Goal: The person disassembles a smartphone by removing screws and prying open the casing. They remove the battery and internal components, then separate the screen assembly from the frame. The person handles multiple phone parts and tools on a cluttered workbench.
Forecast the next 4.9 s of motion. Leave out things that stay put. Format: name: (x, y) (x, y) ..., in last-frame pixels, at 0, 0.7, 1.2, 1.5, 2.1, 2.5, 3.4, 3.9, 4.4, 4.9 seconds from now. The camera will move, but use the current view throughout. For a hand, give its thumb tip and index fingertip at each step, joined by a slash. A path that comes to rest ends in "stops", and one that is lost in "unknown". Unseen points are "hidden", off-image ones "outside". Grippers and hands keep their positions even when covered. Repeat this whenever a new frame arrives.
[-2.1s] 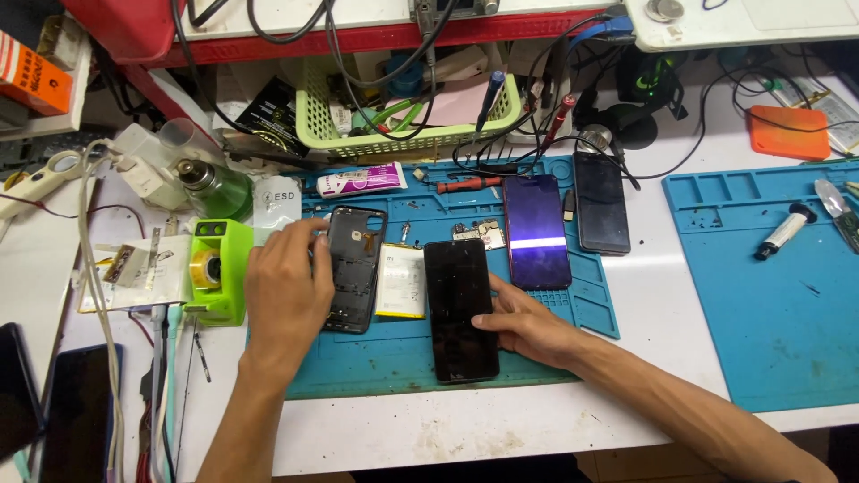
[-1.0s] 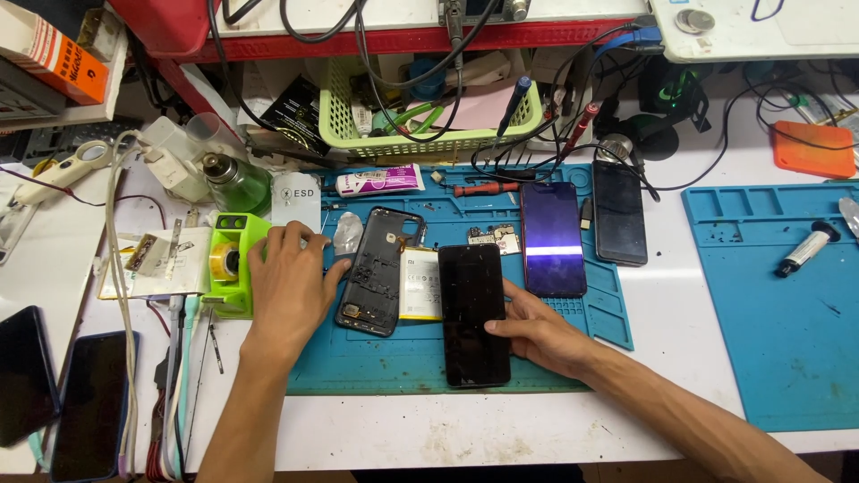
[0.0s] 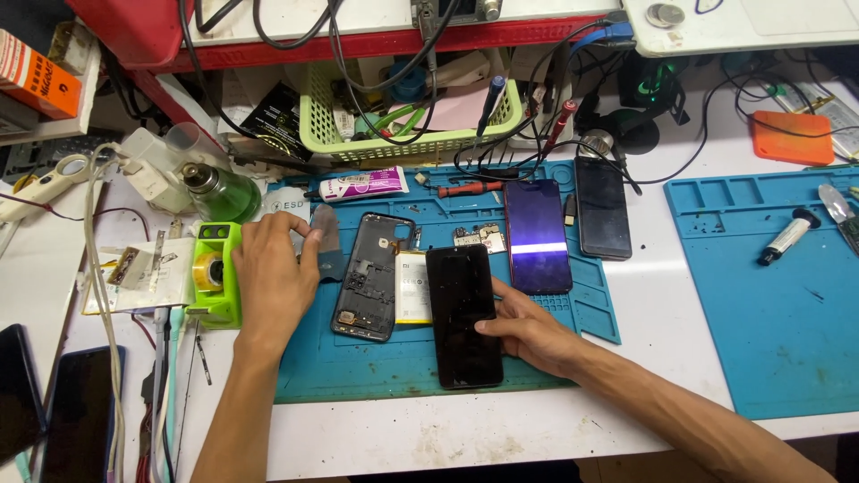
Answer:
thin metal pry tool: (325, 239) (346, 249) (413, 296) (420, 311) (427, 322) (423, 319) (423, 320) (424, 320) (427, 323) (430, 327)
left hand: (316, 237)/(307, 238) (327, 234)/(327, 235) (417, 282)/(414, 286) (431, 303)/(424, 316) (440, 315)/(439, 323) (437, 311)/(439, 315) (431, 315)/(423, 323) (432, 312)/(427, 326) (433, 310)/(430, 322) (435, 313)/(436, 326)
right hand: (476, 325)/(458, 270) (469, 322)/(454, 272) (478, 324)/(468, 288) (478, 326)/(463, 282) (478, 325)/(463, 283) (477, 324)/(462, 282) (471, 333)/(461, 282) (471, 332)/(452, 294) (476, 326)/(461, 287) (478, 330)/(462, 304)

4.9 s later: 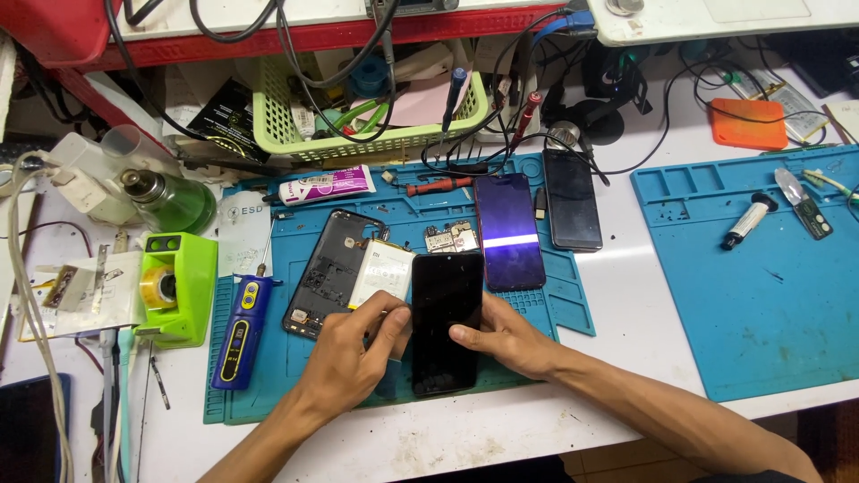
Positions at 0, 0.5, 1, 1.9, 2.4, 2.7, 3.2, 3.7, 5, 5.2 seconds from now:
thin metal pry tool: (400, 334) (398, 339) (396, 342) (400, 331) (392, 319) (389, 314) (367, 333) (380, 304) (397, 313) (402, 321)
left hand: (405, 317)/(407, 331) (406, 318)/(407, 326) (403, 316)/(403, 334) (408, 312)/(407, 329) (398, 306)/(402, 317) (395, 302)/(399, 311) (391, 287)/(396, 308) (384, 288)/(392, 301) (386, 314)/(392, 312) (384, 316)/(393, 321)
right hand: (451, 332)/(435, 305) (451, 336)/(430, 308) (450, 342)/(432, 323) (451, 315)/(436, 272) (444, 325)/(430, 281) (443, 330)/(427, 289) (450, 321)/(430, 292) (439, 292)/(431, 257) (439, 320)/(450, 281) (426, 346)/(458, 296)

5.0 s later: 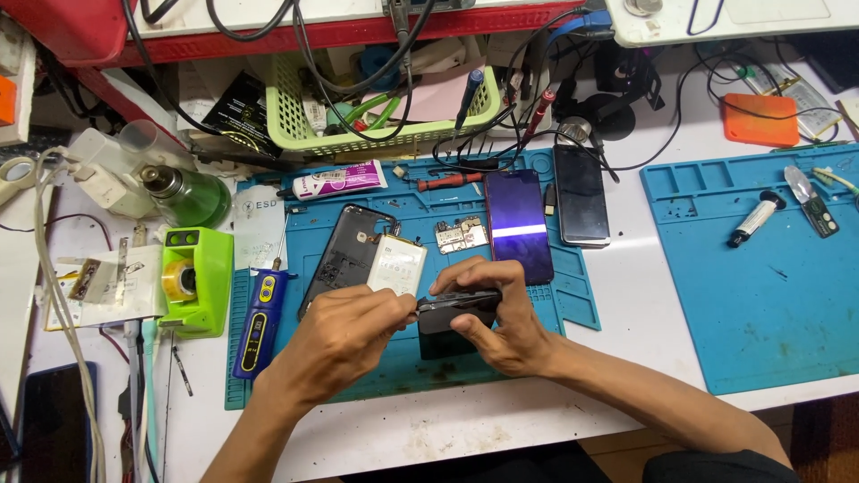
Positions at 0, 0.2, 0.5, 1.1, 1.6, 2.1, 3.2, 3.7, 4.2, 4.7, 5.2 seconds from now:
left hand: (404, 312)/(410, 311) (403, 314)/(411, 320) (402, 321)/(413, 322) (402, 321)/(411, 318) (415, 324)/(412, 315) (424, 322)/(415, 323) (430, 316)/(415, 329) (430, 319)/(413, 320) (427, 313)/(413, 322) (424, 310)/(411, 321) (428, 321)/(412, 316)
right hand: (457, 321)/(467, 282) (444, 344)/(476, 298) (429, 356)/(461, 316) (414, 331)/(446, 317) (428, 325)/(465, 295) (453, 314)/(475, 278) (441, 310)/(462, 285) (435, 316)/(455, 295) (451, 315)/(466, 291) (459, 313)/(468, 288) (458, 317)/(467, 296)

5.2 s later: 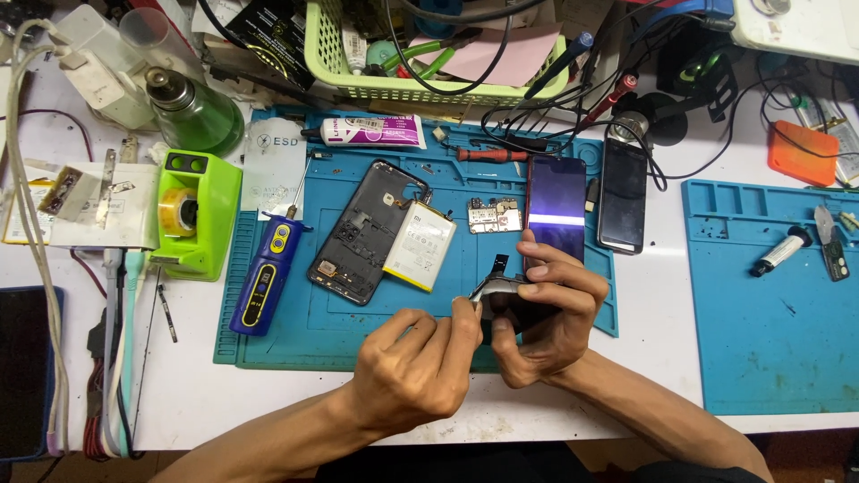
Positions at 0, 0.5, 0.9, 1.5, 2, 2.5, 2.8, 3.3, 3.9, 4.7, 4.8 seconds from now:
left hand: (485, 313)/(462, 303) (480, 301)/(467, 302) (478, 302)/(470, 306) (475, 301)/(467, 309) (479, 314)/(475, 311) (481, 309)/(474, 303) (484, 312)/(473, 297) (485, 318)/(468, 299) (474, 301)/(470, 296) (472, 301)/(467, 301) (468, 298)/(462, 300)
right hand: (510, 312)/(529, 292) (519, 313)/(540, 288) (520, 313)/(544, 286) (526, 311)/(551, 282) (531, 313)/(556, 287) (522, 309)/(549, 284) (515, 311)/(541, 287) (510, 313)/(529, 302) (516, 308)/(536, 281) (521, 310)/(540, 278) (518, 309)/(539, 271)

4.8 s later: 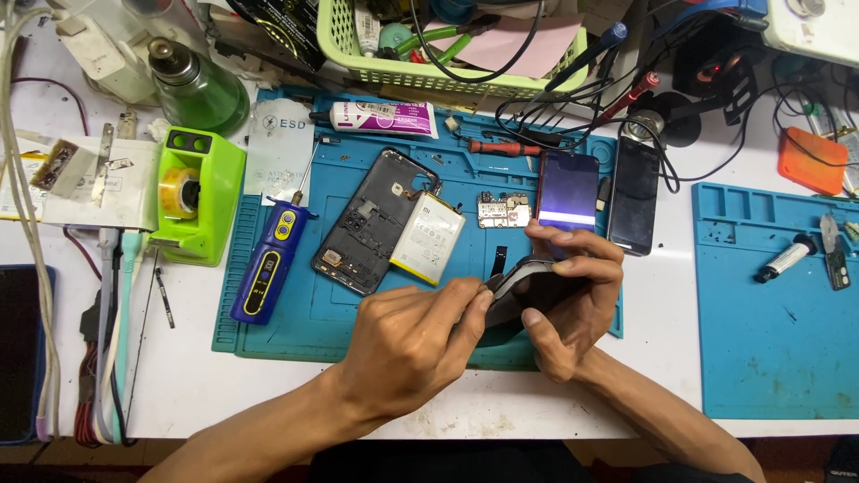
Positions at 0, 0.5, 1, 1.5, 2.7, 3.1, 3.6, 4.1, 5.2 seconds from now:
black phone screen and frame assembly: (526, 295) (536, 295) (547, 283) (551, 283) (542, 292) (533, 292) (535, 297) (535, 318) (528, 316)
thin metal pry tool: (491, 284) (490, 277) (491, 307) (493, 307) (489, 289) (495, 291) (503, 302) (514, 311) (521, 304)
left hand: (486, 295)/(479, 298) (476, 287)/(479, 277) (488, 310)/(475, 323) (488, 306)/(463, 337) (483, 294)/(467, 312) (484, 301)/(477, 304) (496, 313)/(485, 316) (510, 308)/(494, 318) (503, 304)/(494, 305)
right hand: (536, 308)/(559, 271) (532, 284)/(582, 250) (536, 268)/(584, 240) (530, 261)/(584, 240) (579, 265)/(572, 253) (620, 248)/(578, 244) (622, 240)/(581, 244) (596, 298)/(569, 290) (543, 299)/(550, 296)

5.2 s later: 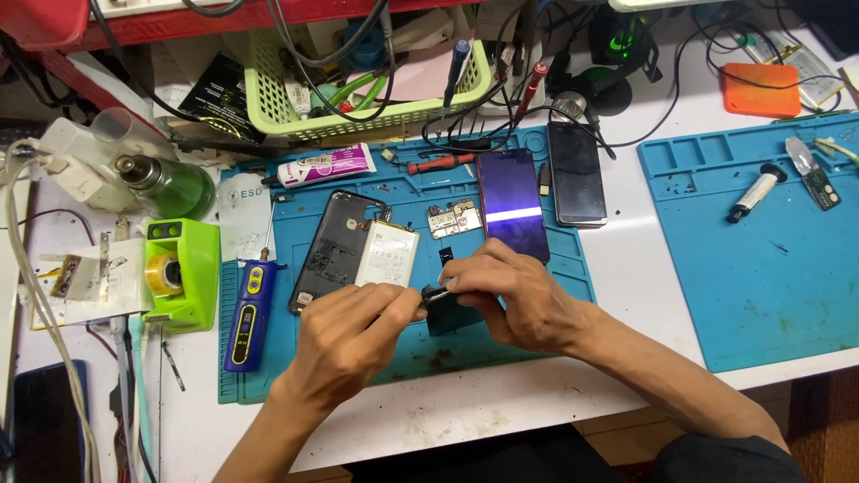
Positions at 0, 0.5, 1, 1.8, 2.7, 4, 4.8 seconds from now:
black phone screen and frame assembly: (450, 307) (450, 315) (457, 321) (471, 331) (474, 355) (453, 326) (439, 288)
thin metal pry tool: (424, 298) (429, 308) (278, 227) (281, 251) stops
left hand: (423, 302)/(414, 305) (424, 314)/(419, 314) (261, 218)/(264, 212) (471, 377)/(471, 289) (461, 397)/(474, 292) (450, 356)/(439, 277) (408, 299)/(418, 261)
right hand: (466, 290)/(461, 285) (441, 337)/(449, 300) (425, 331)/(446, 309) (449, 359)/(480, 332) (484, 412)/(488, 359) (458, 342)/(490, 285) (449, 299)/(443, 260)

